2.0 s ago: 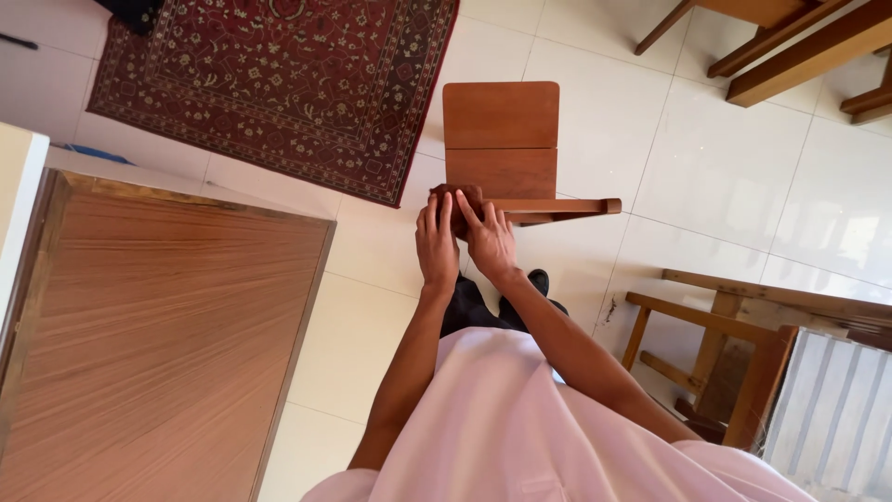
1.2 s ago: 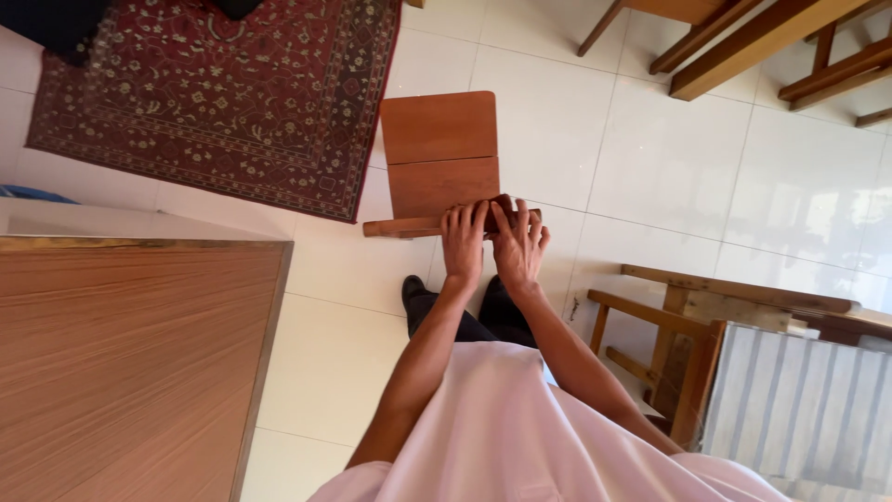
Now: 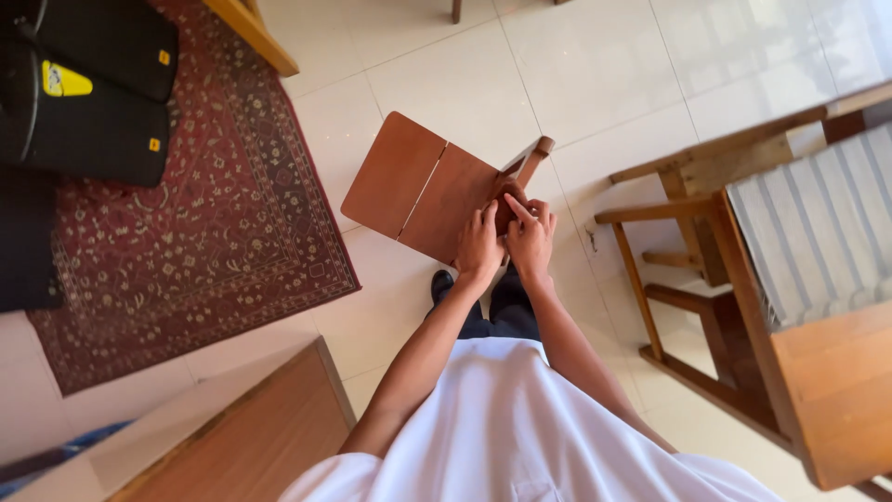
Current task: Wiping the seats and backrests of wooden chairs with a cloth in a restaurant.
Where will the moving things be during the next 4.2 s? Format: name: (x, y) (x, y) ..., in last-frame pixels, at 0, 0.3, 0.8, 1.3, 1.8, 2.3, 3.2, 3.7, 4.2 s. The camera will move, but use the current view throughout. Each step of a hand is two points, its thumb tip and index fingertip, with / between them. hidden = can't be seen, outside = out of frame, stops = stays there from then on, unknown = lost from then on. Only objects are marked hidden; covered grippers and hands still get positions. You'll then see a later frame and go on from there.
brown folded cloth: (505, 206) (495, 229) (492, 235) (492, 248) (493, 249) (481, 231) (474, 266) (472, 267) (454, 219)
left hand: (504, 235)/(493, 201) (490, 252)/(482, 222) (485, 255)/(480, 225) (476, 254)/(496, 228) (486, 231)/(498, 207) (486, 216)/(503, 197) (473, 239)/(505, 245) (466, 234)/(497, 250) (465, 205)/(486, 197)
right hand: (517, 223)/(508, 196) (495, 242)/(497, 218) (486, 249)/(495, 223) (478, 251)/(502, 236) (503, 258)/(521, 247) (485, 246)/(503, 243) (457, 271)/(490, 284) (456, 272)/(487, 282) (435, 235)/(466, 244)

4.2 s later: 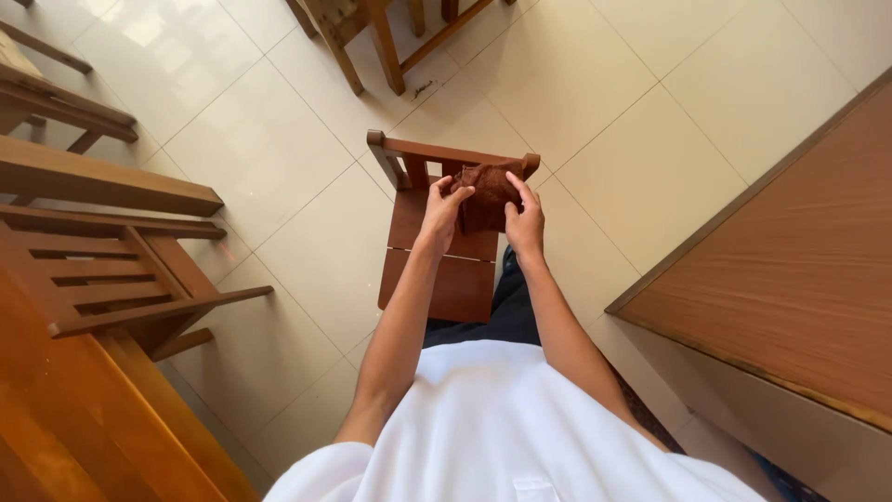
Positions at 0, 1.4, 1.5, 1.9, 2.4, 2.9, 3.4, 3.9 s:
brown folded cloth: (486, 195) (492, 165) (492, 165) (470, 159) (335, 146) (306, 145) (308, 146) (312, 156)
reddish-brown wooden chair with slatted back: (443, 234) (449, 228) (447, 228) (435, 224) (363, 222) (345, 222) stops
left hand: (471, 189)/(452, 176) (408, 149)/(383, 122) (401, 145)/(376, 123) (352, 141)/(347, 129) (221, 205)/(210, 199) (201, 218)/(186, 210) (197, 217)/(185, 209) (243, 235)/(198, 221)
right hand: (509, 205)/(509, 172) (508, 179)/(552, 157) (509, 175)/(543, 156) (489, 153)/(504, 145) (346, 135)/(348, 96) (314, 131)/(313, 94) (313, 132)/(313, 96) (322, 150)/(323, 117)

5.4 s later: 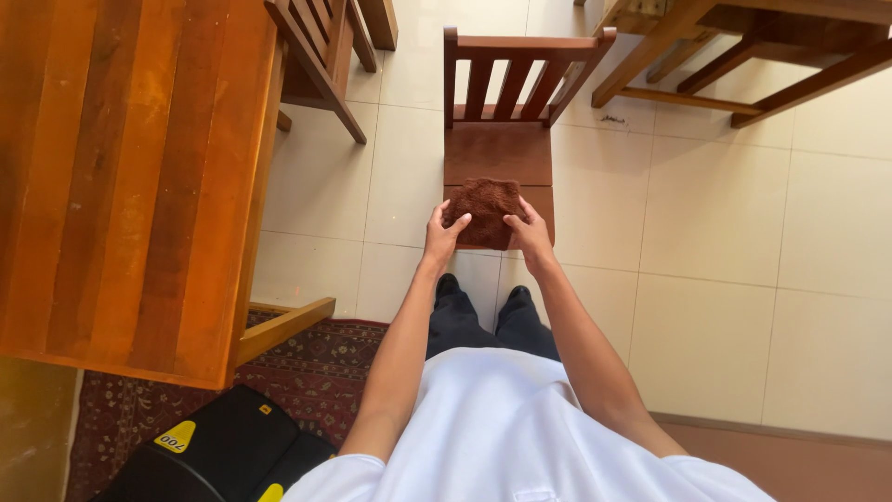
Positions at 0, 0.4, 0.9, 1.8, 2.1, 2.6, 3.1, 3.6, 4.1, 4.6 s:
brown folded cloth: (484, 213) (469, 204) (469, 204) (462, 197) (460, 218) (458, 199) (459, 146) (456, 132) (456, 158) (457, 228)
left hand: (470, 214)/(454, 198) (474, 226)/(452, 214) (474, 237)/(462, 224) (458, 210)/(454, 189) (457, 235)/(452, 215) (454, 213)/(447, 193) (452, 161)/(447, 138) (453, 141)/(445, 122) (450, 173)/(443, 153) (457, 241)/(446, 223)
right hand: (506, 215)/(513, 192) (513, 214)/(527, 189) (514, 217)/(516, 196) (467, 208)/(467, 187) (461, 232)/(463, 212) (458, 211)/(461, 191) (457, 158)/(461, 136) (456, 144)/(460, 121) (455, 172)/(459, 151) (458, 241)/(461, 220)

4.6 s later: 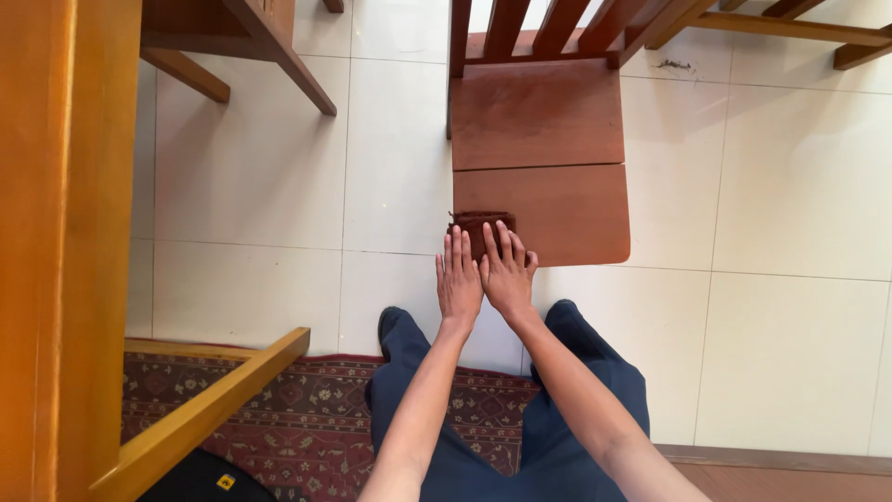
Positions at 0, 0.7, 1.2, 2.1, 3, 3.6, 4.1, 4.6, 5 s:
brown folded cloth: (482, 238) (531, 202) (515, 118) (505, 78) (545, 234) (581, 165) (564, 76) (567, 70) (612, 86)
left hand: (481, 259)/(463, 231) (526, 224)/(514, 194) (508, 141)/(496, 108) (503, 90)/(489, 60) (541, 258)/(527, 228) (577, 188)/(563, 157) (563, 93)/(545, 63) (563, 88)/(550, 56) (606, 110)/(595, 78)
right hand: (484, 259)/(488, 225) (530, 222)/(541, 187) (516, 139)/(523, 99) (502, 91)/(516, 58) (546, 256)/(555, 222) (580, 190)/(592, 152) (564, 93)/(575, 53) (567, 84)/(579, 46) (607, 112)/(622, 73)

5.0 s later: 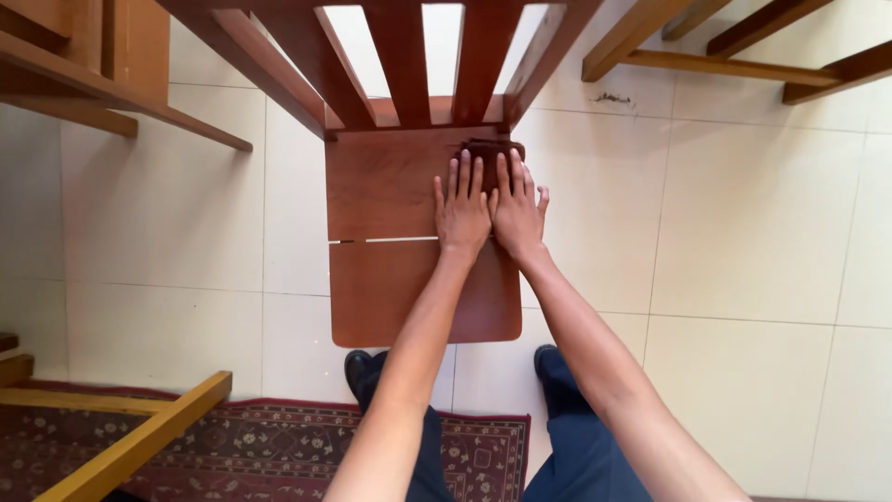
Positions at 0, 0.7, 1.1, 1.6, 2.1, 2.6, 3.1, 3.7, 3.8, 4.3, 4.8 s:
brown folded cloth: (491, 167) (496, 310) (457, 330) (363, 323) (403, 315) (481, 303) (390, 267) (443, 253) (479, 246) (427, 221) (353, 187)
left hand: (486, 192)/(472, 158) (493, 336)/(481, 305) (456, 354)/(437, 325) (364, 347)/(343, 318) (406, 338)/(385, 310) (475, 326)/(460, 293) (384, 291)/(363, 257) (437, 278)/(419, 244) (472, 270)/(457, 236) (419, 247)/(403, 211) (351, 213)/(330, 179)
right hand: (488, 194)/(499, 155) (496, 335)/(508, 299) (465, 351)/(462, 320) (370, 346)/(362, 314) (413, 337)/(410, 306) (483, 325)/(489, 291) (390, 289)/(394, 253) (445, 276)/(451, 242) (480, 270)/(490, 236) (429, 244)/(432, 208) (363, 210)/(360, 174)

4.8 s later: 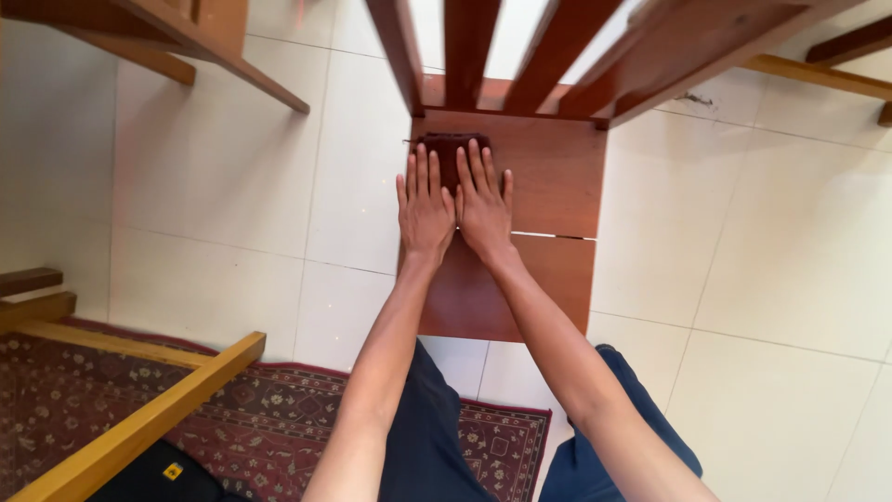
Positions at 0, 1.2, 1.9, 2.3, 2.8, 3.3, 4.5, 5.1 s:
brown folded cloth: (452, 162) (557, 335) outside outside outside outside outside outside
left hand: (444, 189)/(430, 151) (536, 354)/(544, 325) outside/(698, 501) outside outside outside outside outside
right hand: (458, 187)/(462, 149) (560, 360)/(564, 327) outside outside outside outside outside outside

